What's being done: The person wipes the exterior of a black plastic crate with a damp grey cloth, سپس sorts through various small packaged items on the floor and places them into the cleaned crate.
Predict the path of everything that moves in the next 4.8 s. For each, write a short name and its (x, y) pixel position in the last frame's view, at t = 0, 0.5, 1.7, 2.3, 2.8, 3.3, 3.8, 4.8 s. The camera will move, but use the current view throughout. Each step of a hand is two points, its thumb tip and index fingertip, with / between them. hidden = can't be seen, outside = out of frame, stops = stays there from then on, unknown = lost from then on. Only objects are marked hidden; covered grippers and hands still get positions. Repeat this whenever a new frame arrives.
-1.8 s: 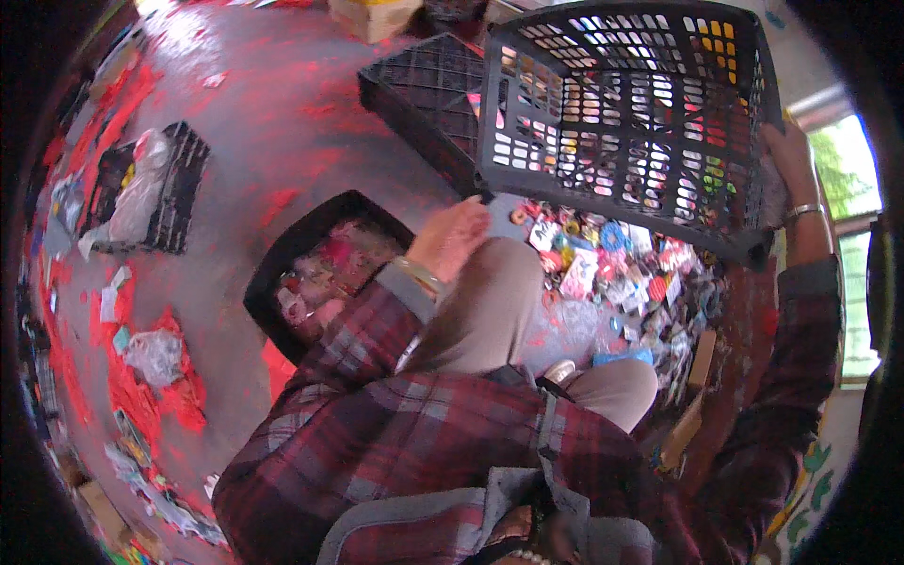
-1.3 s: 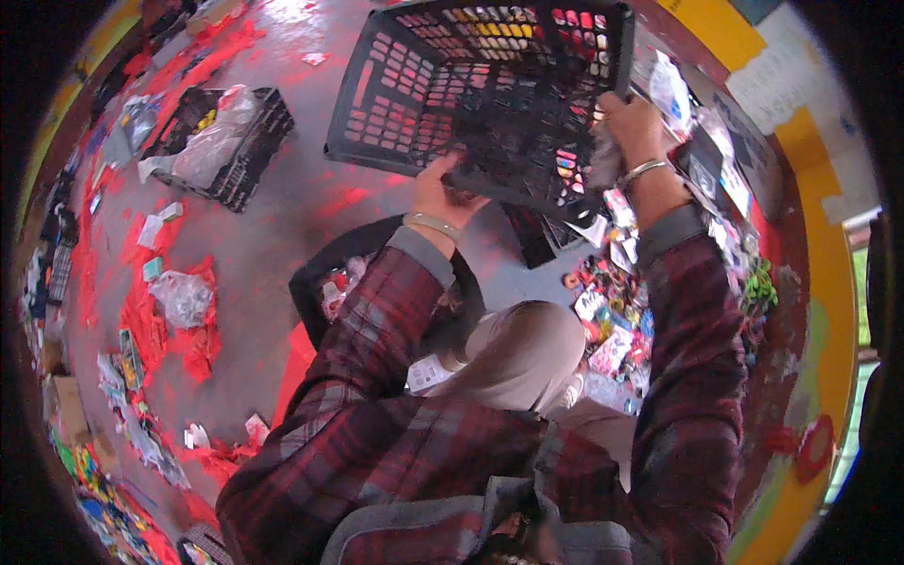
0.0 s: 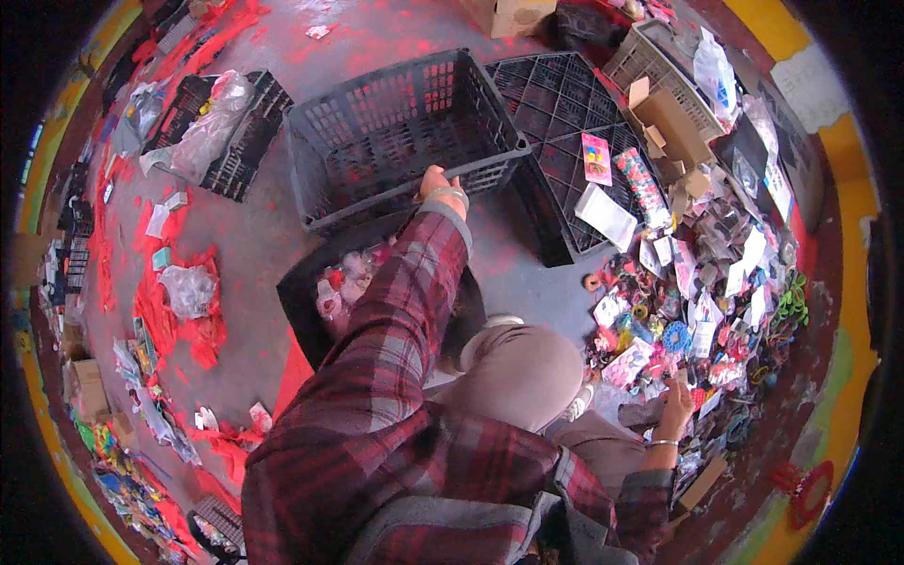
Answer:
black slotted plastic crate: (403, 138) (404, 150) (404, 150) (412, 158) (413, 157) (408, 171) stops
damp grey cloth: (643, 412) (638, 414) (631, 463) (648, 458) (653, 515) (565, 535) (564, 519) hidden
black bin of pink pompom accessories: (360, 294) (360, 294) (480, 275) (478, 258) stops
left hand: (433, 164)/(432, 172) (448, 233)/(446, 224) (578, 297)/(575, 303) (397, 206)/(382, 193) (391, 227)/(384, 212) (507, 268)/(508, 250) (667, 439)/(647, 438) (652, 462)/(658, 459)
right hand: (674, 382)/(666, 381) (671, 379)/(663, 380) (673, 437)/(665, 435) (688, 439)/(680, 435) (669, 530)/(670, 523) (577, 548)/(576, 543) (569, 516)/(565, 513) (551, 462)/(547, 453)

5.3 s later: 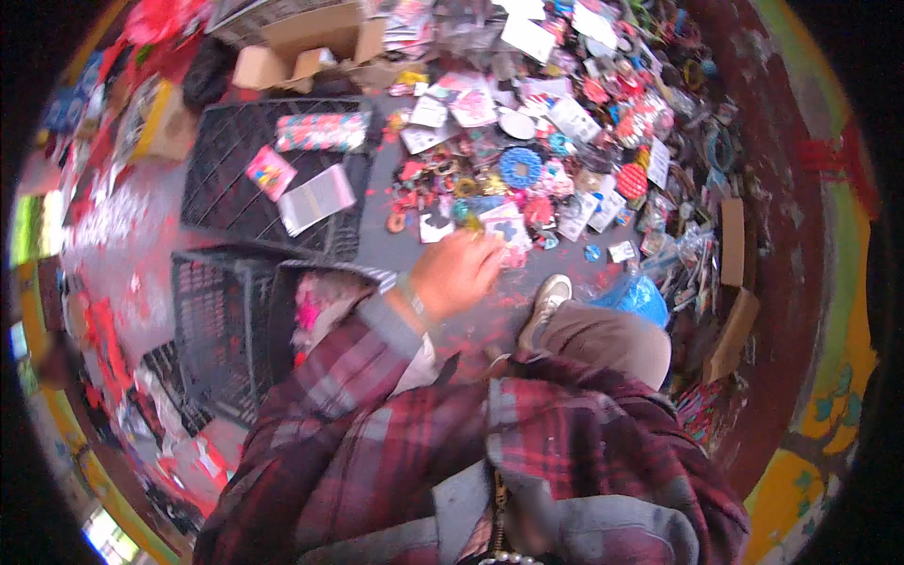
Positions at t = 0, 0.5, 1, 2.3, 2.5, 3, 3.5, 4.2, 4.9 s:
packet of blue and pink felt flowers: (506, 229) (506, 229) (506, 229) (500, 235) (498, 242) (388, 201) (457, 159) (509, 188) (529, 217)
packet of multicoloured daisy clips: (575, 215) (575, 215) (575, 215) (575, 215) (575, 215) (575, 215) (575, 215) (575, 211) (599, 221)
left hand: (498, 256)/(500, 248) (348, 280)/(362, 277) (346, 345)/(379, 352) (454, 292)/(460, 301) (454, 286)/(460, 295) (378, 243)/(369, 207) (435, 170)/(440, 136) (493, 179)/(497, 171) (514, 209)/(520, 204)
right hand: (488, 364)/(484, 358) (501, 336)/(496, 326) (540, 298)/(535, 295) (523, 247)/(527, 246) (514, 265)/(515, 261) (426, 230)/(416, 216) (530, 185)/(508, 174) (570, 226)/(572, 227) (614, 210)/(616, 200)

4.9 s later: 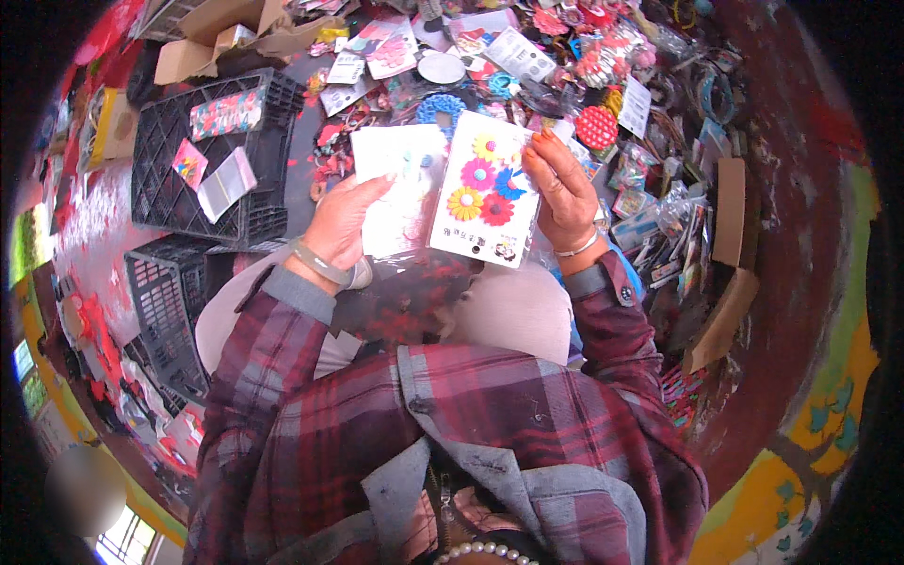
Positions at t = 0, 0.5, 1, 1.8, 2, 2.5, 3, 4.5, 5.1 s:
packet of multicoloured daisy clips: (487, 189) (409, 198) (397, 190) (400, 193) (393, 189) hidden hidden hidden hidden
packet of glitter bows: hidden (547, 137) (547, 137) (542, 150) (477, 168) (419, 182) (394, 181) hidden hidden
packet of pink and navy bunny patches: hidden hidden hidden hidden (549, 138) (549, 138) (549, 138) (417, 172) (400, 169)
left hand: (386, 179)/(404, 169) (385, 170)/(404, 162) (370, 167)/(388, 155) (374, 172)/(390, 161) (377, 169)/(391, 157) (380, 158)/(398, 142) (381, 166)/(387, 146) (382, 161)/(394, 147) (374, 163)/(380, 143)
right hand: (533, 169)/(528, 154) (475, 166)/(457, 138) (568, 164)/(577, 167) (567, 187)/(567, 177) (526, 197)/(517, 190) (459, 202)/(465, 211) (551, 151)/(556, 153) (445, 197)/(438, 177) (552, 175)/(558, 179)

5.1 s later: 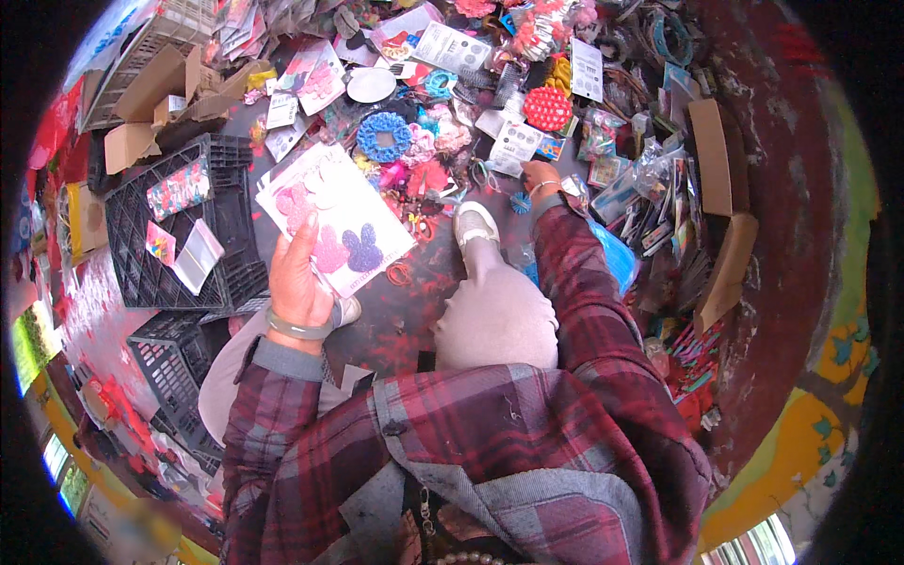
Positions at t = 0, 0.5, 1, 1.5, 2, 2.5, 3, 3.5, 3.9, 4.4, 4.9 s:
packet of pink and green flower clips: (514, 147) (505, 145) (408, 253) (329, 250) (340, 223) (332, 218) (339, 234) (343, 236) (281, 223) (196, 281) (208, 307)
small pink packet of colourful clips: hidden hidden hidden (473, 128) (482, 121) (497, 116) (492, 173) (472, 176) (485, 189) (502, 199) (502, 199)
blue scrunchie: (383, 137) (383, 137) (383, 137) (383, 137) (383, 137) (383, 137) (383, 137) (383, 137) (383, 137) (369, 138) (345, 217)
left hand: (310, 220)/(314, 194) (316, 219)/(320, 195) (326, 220)/(331, 199) (330, 220)/(351, 207) (319, 224)/(327, 195) (323, 222)/(332, 194) (322, 226)/(331, 199) (326, 226)/(331, 203) (257, 227)/(272, 198) (142, 309)/(154, 268) (134, 322)/(150, 284)
right hand: (517, 161)/(525, 164) (515, 161)/(519, 149) (529, 172)/(530, 174) (423, 216)/(411, 207) (469, 126)/(478, 109) (497, 122)/(502, 126) (523, 182)/(527, 169) (513, 178)/(516, 164) (518, 183)/(514, 171) (394, 133)/(410, 94) (355, 222)/(368, 190)

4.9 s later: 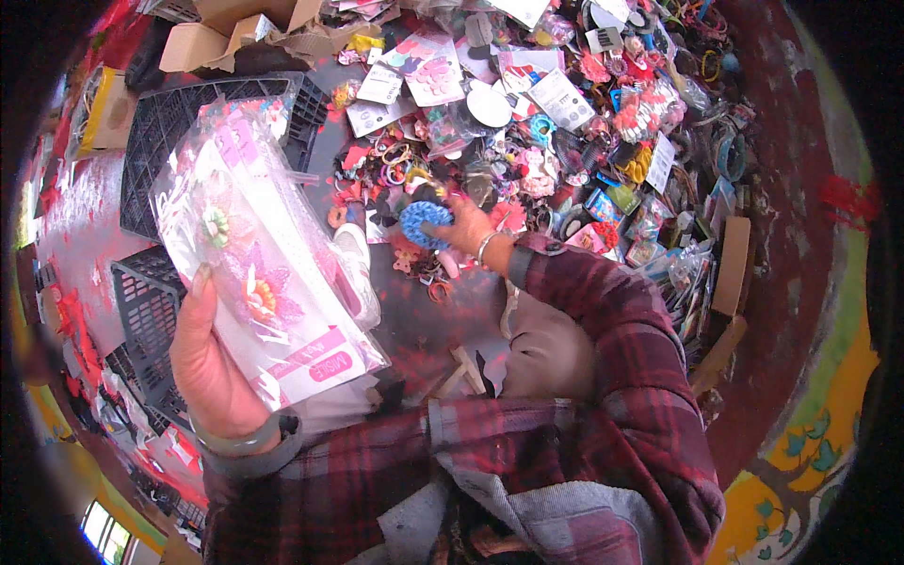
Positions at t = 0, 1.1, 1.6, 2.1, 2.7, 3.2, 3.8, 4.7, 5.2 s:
packet of pink and green flower clips: (266, 275) (286, 241) (271, 217) (325, 199) hidden hidden hidden hidden hidden
blue scrunchie: (425, 223) (428, 293) stops
packet of pink felt flowers: (434, 76) (434, 76) (445, 105) (352, 132) (337, 206) (298, 191) (147, 259) (176, 167) (175, 179)
packet with black bow patch: hidden hidden hidden hidden hidden hidden hidden (420, 97) (444, 71)
left hand: (196, 279)/(229, 231) (219, 248)/(254, 196) (211, 219)/(247, 177) (277, 197)/(297, 158) (229, 204)/(299, 143) (266, 203)/(287, 163) (118, 294)/(127, 242) (134, 223)/(157, 185) (133, 225)/(163, 185)
right hand: (428, 230)/(446, 203) (436, 169)/(437, 156) (464, 149)/(459, 139) (484, 285)/(472, 230) (416, 356)/(379, 327) (393, 360)/(339, 342) (369, 48)/(359, 18) (430, 100)/(438, 95) (465, 89)/(467, 85)

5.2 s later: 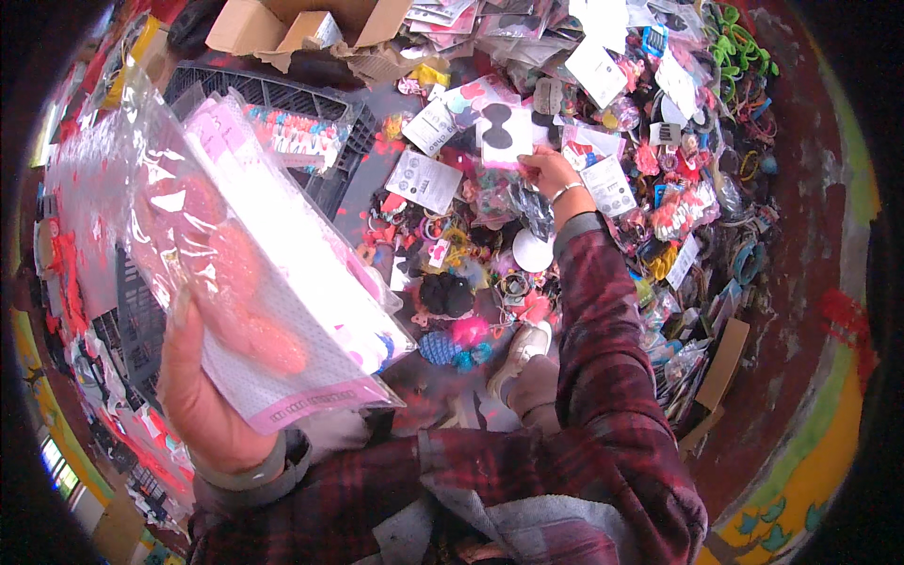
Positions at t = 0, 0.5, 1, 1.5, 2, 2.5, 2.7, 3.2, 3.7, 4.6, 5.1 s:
packet of pink felt flowers: (233, 282) (234, 220) (213, 290) (249, 293) (256, 358) (285, 369) (289, 344) (280, 324) hidden hidden hidden
packet of round black patches: hidden (487, 101) (475, 107) (496, 99) (522, 216) (525, 266) (506, 260) (565, 242) (399, 343) (411, 429) (397, 409)
left hand: (170, 310)/(204, 254) (234, 272)/(195, 211) (208, 347)/(184, 281) (219, 348)/(194, 286) (193, 401)/(205, 331) (212, 401)/(238, 329) (218, 377)/(246, 309) (237, 343)/(252, 283) (339, 321)/(337, 268) (415, 397)/(424, 326) (424, 401)/(419, 348)
right hand: (521, 157)/(524, 154) (481, 121)/(480, 121) (491, 135)/(493, 134) (509, 120)/(510, 119) (550, 256)/(540, 245) (554, 284)/(546, 276) (532, 247)/(525, 240) (605, 232)/(601, 212) (504, 341)/(497, 267) (527, 361)/(524, 238) (525, 318)/(531, 232)

